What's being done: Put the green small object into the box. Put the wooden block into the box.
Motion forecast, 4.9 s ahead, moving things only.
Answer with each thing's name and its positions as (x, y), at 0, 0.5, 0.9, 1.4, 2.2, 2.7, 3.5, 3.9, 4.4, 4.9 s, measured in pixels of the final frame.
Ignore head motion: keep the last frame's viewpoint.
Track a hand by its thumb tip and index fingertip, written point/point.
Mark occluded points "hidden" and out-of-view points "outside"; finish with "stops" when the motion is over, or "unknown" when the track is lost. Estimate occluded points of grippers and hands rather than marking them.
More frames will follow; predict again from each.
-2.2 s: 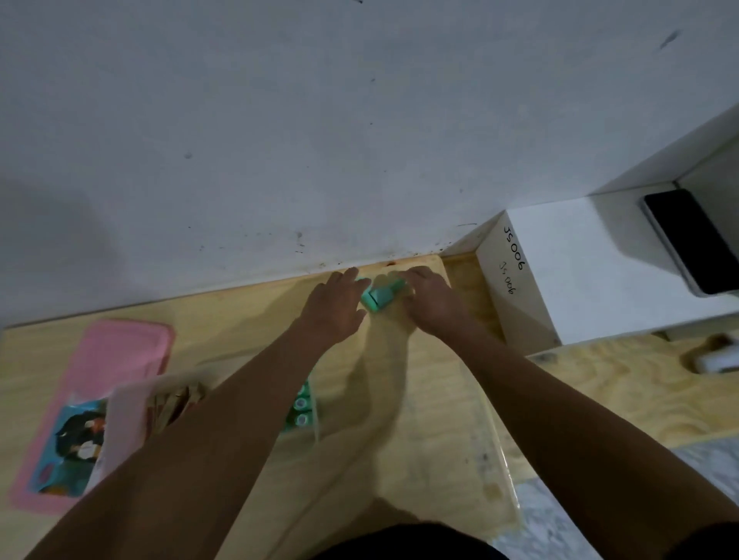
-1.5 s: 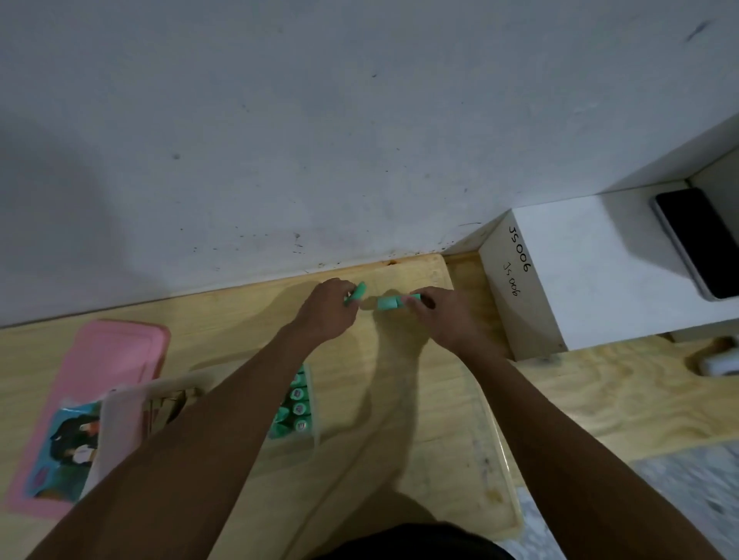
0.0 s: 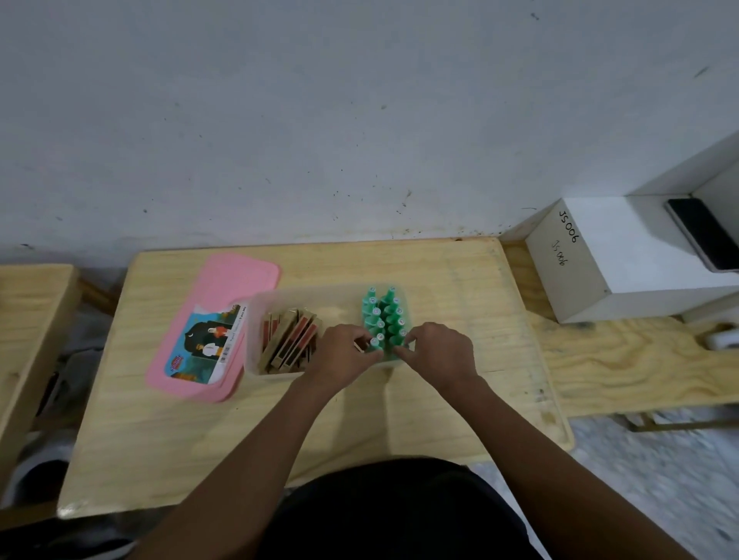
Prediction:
small green bottle: (375, 342) (387, 346) (390, 348) (393, 351) (360, 352) (336, 353) stops
small green bottle: (396, 343) (401, 353) (403, 352) (403, 352) (383, 351) (369, 350) stops
left hand: (384, 352)/(378, 346) (391, 355)/(382, 347) (398, 351)/(385, 350) (390, 335)/(380, 332) (300, 306)/(294, 301) (248, 321)/(245, 318) stops
right hand: (393, 342)/(406, 338) (405, 343)/(408, 342) (404, 344)/(409, 345) (404, 334)/(405, 329) (357, 312)/(354, 306) (284, 346)/(277, 335) (282, 334)/(280, 329) (282, 316)/(288, 325) (271, 325)/(281, 312) (264, 328)/(264, 335)

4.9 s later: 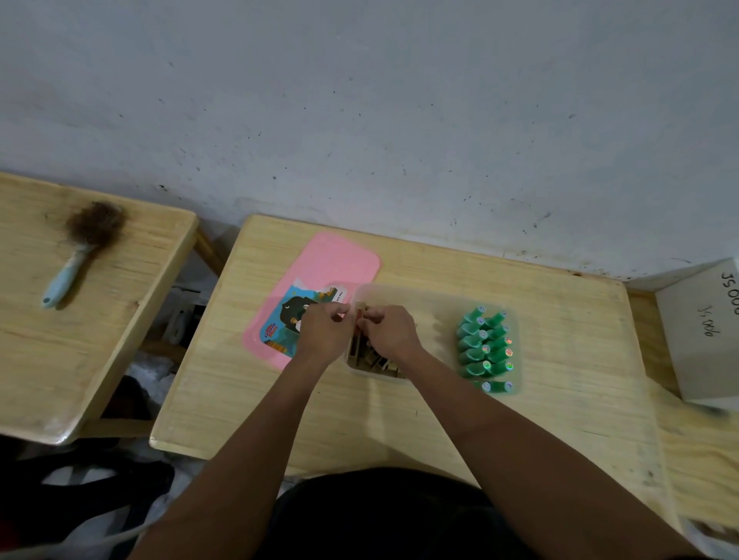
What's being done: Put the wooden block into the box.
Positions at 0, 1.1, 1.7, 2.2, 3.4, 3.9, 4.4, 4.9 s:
right hand: (361, 320)/(358, 327) (377, 327)/(383, 306) (388, 324)/(397, 308) (379, 334)/(379, 327) (396, 328)/(400, 303) (389, 325)/(398, 310) (396, 327)/(400, 334) (395, 333)/(401, 325)

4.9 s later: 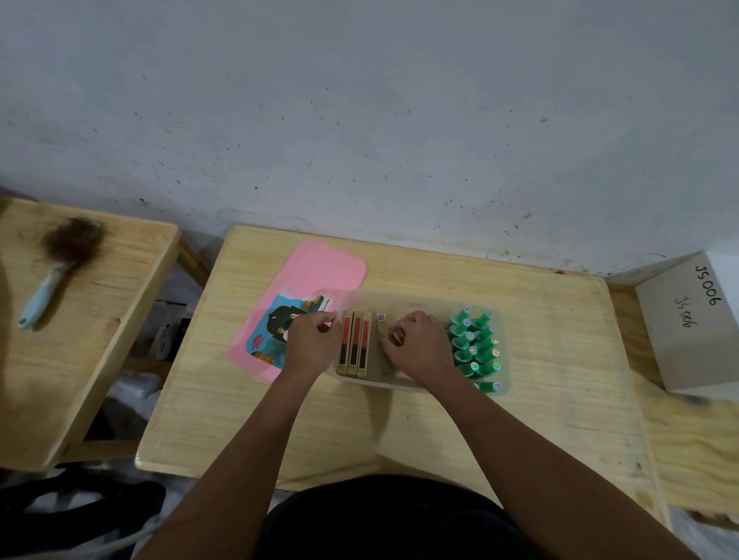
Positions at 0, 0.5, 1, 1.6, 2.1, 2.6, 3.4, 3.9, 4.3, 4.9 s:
wooden block with red and black side: hidden (391, 322) (399, 340) (371, 345) stops
wooden block with red and black side: hidden hidden hidden hidden (404, 343) (381, 346) stops
wooden block with red and black side: hidden hidden hidden hidden (412, 336) hidden hidden (401, 344) (391, 345) (383, 346)
right hand: (383, 338)/(389, 330) (390, 324)/(396, 334) (402, 320)/(388, 335) (380, 337)/(372, 347) (412, 343)/(421, 346) (378, 335)/(382, 344) (406, 326)/(404, 323) (401, 341)/(409, 327) (389, 335)/(385, 335) (375, 344)/(386, 330)

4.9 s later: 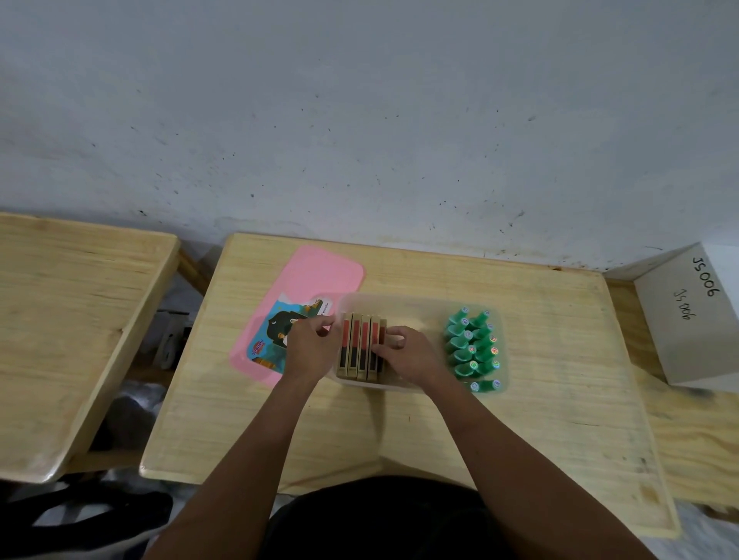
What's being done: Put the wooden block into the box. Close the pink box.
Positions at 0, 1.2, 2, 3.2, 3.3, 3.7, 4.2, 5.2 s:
pink lid with picture label: (297, 312) (297, 312) (297, 312) (297, 312) (301, 319) (297, 310) (334, 271) (435, 364)
left hand: (339, 317)/(337, 316) (339, 318)/(339, 317) (339, 319)/(337, 318) (299, 337)/(248, 320) (297, 336)/(247, 320) (273, 317)/(255, 319) (287, 230)/(285, 229) (352, 331)/(344, 318)
right hand: (374, 346)/(385, 332) (387, 334)/(385, 329) (384, 338)/(389, 317) (422, 298)/(411, 292) (422, 300)/(412, 293) (420, 300)/(411, 293) (431, 261)/(438, 250) (492, 343)/(492, 348)

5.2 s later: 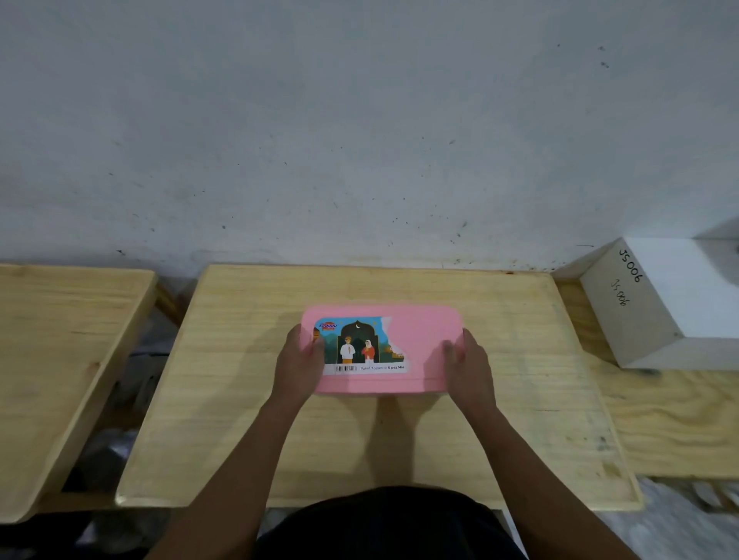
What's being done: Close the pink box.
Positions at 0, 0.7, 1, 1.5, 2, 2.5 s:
pink lid with picture label: (382, 348) (382, 343) (381, 334) (383, 332) (383, 331) (383, 257)
clear plastic box: (382, 364) hidden hidden hidden (383, 361) (382, 303)
left hand: (320, 340)/(313, 330) (331, 342)/(326, 309) (349, 340)/(337, 306) (348, 335)/(337, 308) (311, 331)/(322, 348) (317, 266)/(326, 279)
right hand: (449, 340)/(451, 345) (428, 328)/(435, 306) (421, 328)/(434, 305) (424, 328)/(434, 309) (445, 329)/(441, 341) (439, 276)/(435, 283)

